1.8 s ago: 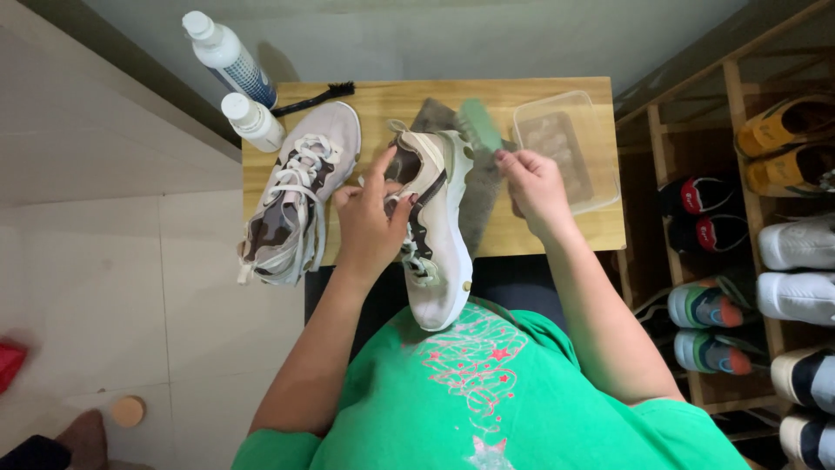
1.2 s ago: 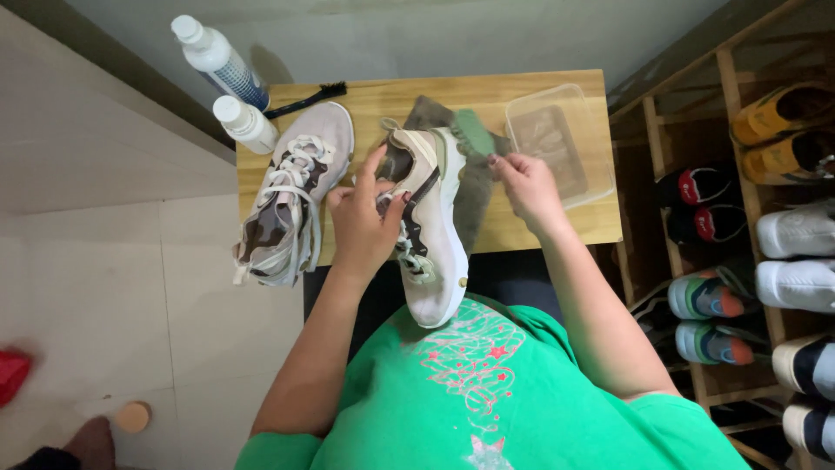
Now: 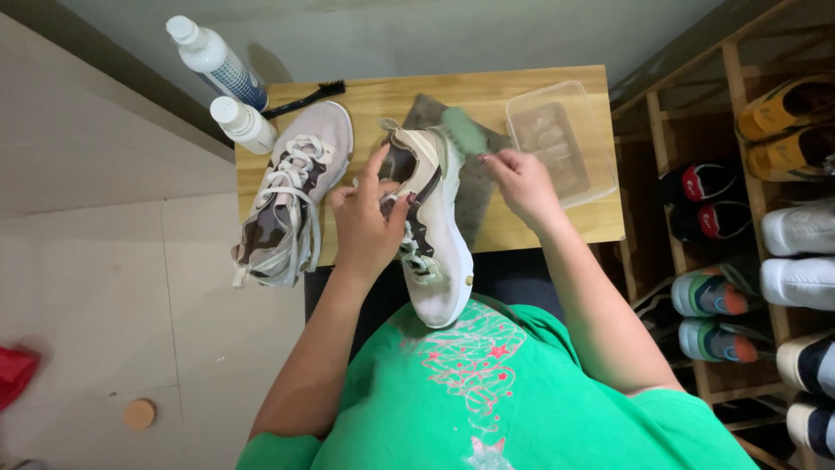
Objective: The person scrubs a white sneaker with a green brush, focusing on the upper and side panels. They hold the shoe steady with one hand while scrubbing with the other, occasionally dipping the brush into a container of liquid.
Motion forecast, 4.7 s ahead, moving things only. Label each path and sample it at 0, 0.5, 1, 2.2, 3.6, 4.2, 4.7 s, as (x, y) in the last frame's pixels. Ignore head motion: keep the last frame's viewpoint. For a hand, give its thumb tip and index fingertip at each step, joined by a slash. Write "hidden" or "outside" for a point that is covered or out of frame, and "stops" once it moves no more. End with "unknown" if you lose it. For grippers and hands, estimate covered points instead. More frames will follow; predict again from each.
white and beige sneaker: (434, 226) (432, 225) (449, 226) (449, 226) (455, 223) (438, 222) (432, 222)
green scrub brush: (470, 137) (488, 132) (466, 155) (477, 157) (501, 170) (478, 163) (474, 153)
left hand: (406, 200)/(387, 147) (407, 198)/(386, 147) (266, 181)/(224, 146) (253, 221)/(249, 222) (472, 214)/(450, 182) (435, 210)/(411, 185) (422, 206)/(404, 189)
right hand: (486, 160)/(492, 176) (500, 159)/(501, 187) (476, 183)/(461, 196) (483, 180)/(473, 203) (512, 200)/(502, 206) (494, 189)/(485, 190) (491, 179)/(484, 180)

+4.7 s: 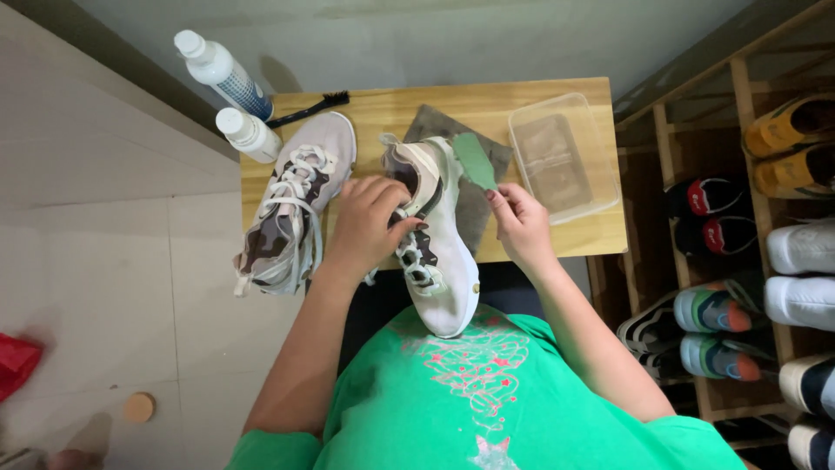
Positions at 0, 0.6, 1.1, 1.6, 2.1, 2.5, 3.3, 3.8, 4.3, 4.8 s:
green scrub brush: (478, 167) (475, 178) (477, 173) (483, 159) (481, 152) (461, 152) (469, 143) stops
right hand: (494, 194)/(487, 194) (493, 203)/(486, 203) (495, 197)/(489, 199) (499, 184)/(495, 185) (497, 172)/(488, 163) (481, 177)/(478, 168) (488, 162)/(481, 168) stops

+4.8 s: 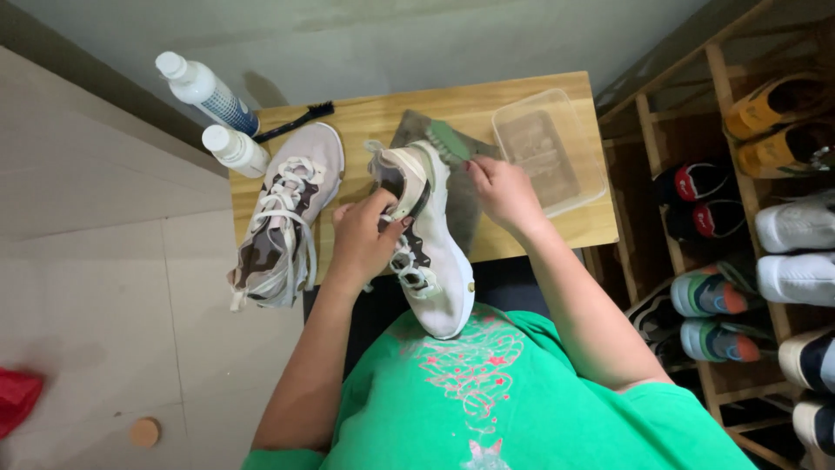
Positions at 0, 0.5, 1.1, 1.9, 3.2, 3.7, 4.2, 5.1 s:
green scrub brush: (454, 146) (462, 154) (562, 143) (541, 136) (571, 187) (561, 186) (568, 183) (569, 181)
right hand: (469, 166)/(464, 170) (477, 178)/(472, 178) (566, 170)/(574, 157) (548, 161)/(553, 150) (578, 219)/(583, 199) (569, 217)/(573, 199) (574, 221)/(582, 202) (575, 218)/(581, 202)

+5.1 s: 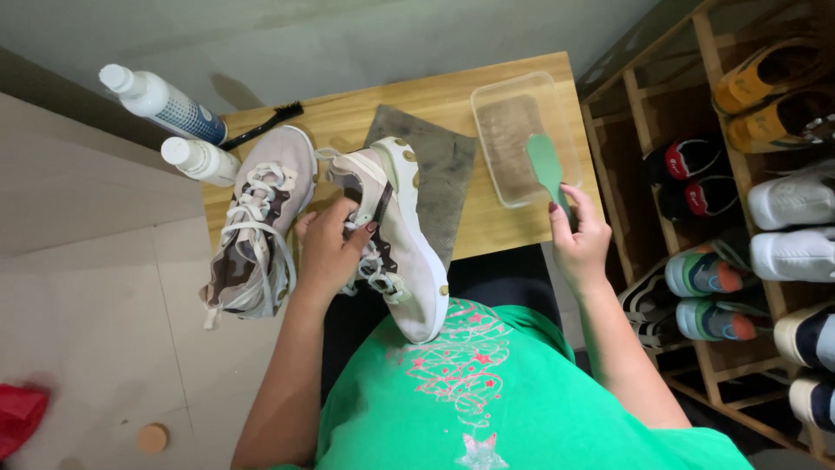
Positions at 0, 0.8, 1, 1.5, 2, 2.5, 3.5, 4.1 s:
green scrub brush: (548, 168) (555, 165) (547, 171) (545, 168) (471, 159) (413, 150) (417, 147) (421, 144)
left hand: (373, 225)/(360, 218) (375, 225)/(359, 218) (375, 225)/(360, 219) (374, 227)/(361, 221) (383, 204)/(359, 216) (380, 203)/(363, 210) stops
right hand: (556, 207)/(561, 190) (571, 201)/(568, 186) (565, 205)/(563, 189) (547, 207)/(564, 184) (487, 201)/(488, 180) (435, 184)/(426, 162) (440, 186)/(433, 172) (446, 184)/(438, 166)

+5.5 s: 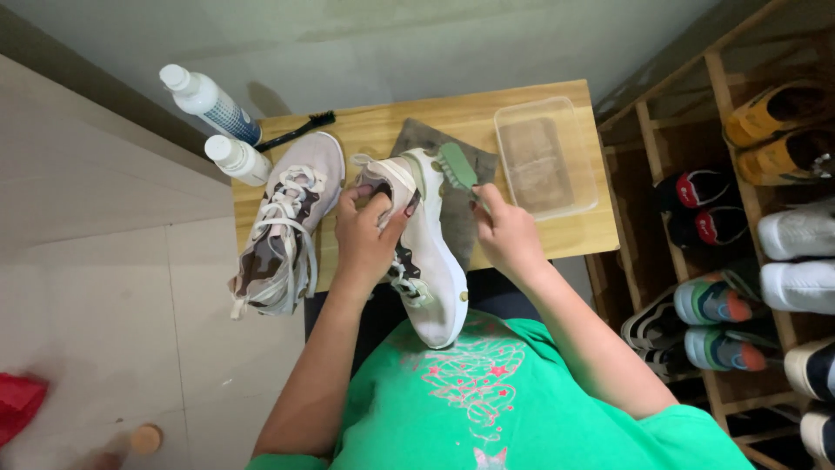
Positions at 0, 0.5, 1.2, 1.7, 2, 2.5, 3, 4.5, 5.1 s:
green scrub brush: (462, 172) (466, 171) (461, 179) (458, 181) (465, 176) (463, 180) (464, 181) (458, 190) (465, 186)
right hand: (476, 208)/(474, 196) (480, 211)/(476, 199) (476, 221)/(468, 206) (474, 224)/(466, 206) (479, 214)/(473, 198) (477, 217)/(472, 203) (478, 221)/(473, 204) (475, 232)/(468, 215) (480, 228)/(477, 210)

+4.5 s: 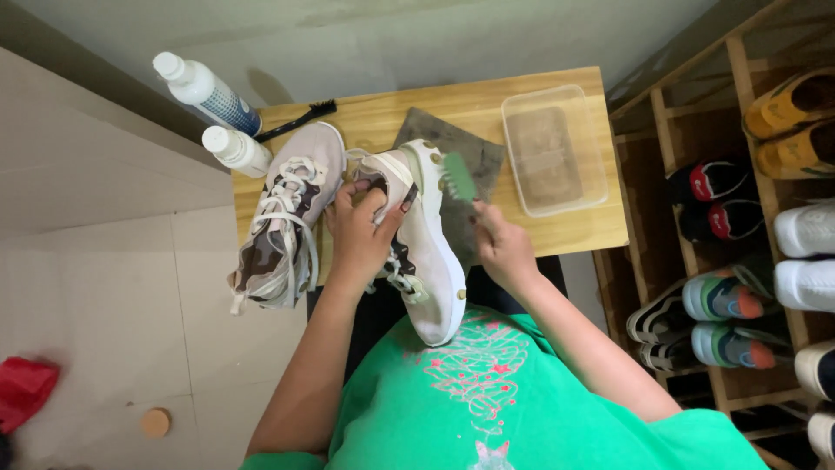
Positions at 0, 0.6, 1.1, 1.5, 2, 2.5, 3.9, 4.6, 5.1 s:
white and beige sneaker: (420, 242) (418, 241) (419, 241) (418, 243) (409, 239) (405, 237) (379, 232) (408, 198) (411, 194)
green scrub brush: (462, 183) (469, 180) (465, 181) (461, 199) (450, 192) (455, 186) (456, 182) (453, 218) (447, 219)
left hand: (402, 205)/(390, 213) (401, 206)/(385, 212) (401, 207)/(388, 216) (399, 206)/(386, 217) (392, 188)/(384, 201) (389, 184)/(380, 197) (407, 307)/(379, 298) (383, 265)/(386, 251) (384, 270)/(385, 253)
right hand: (479, 226)/(471, 209) (484, 223)/(481, 204) (479, 223)/(475, 204) (480, 240)/(477, 226) (474, 228)/(466, 213) (477, 224)/(471, 210) (475, 220)/(473, 203) (469, 254)/(467, 236) (468, 259)/(461, 242)

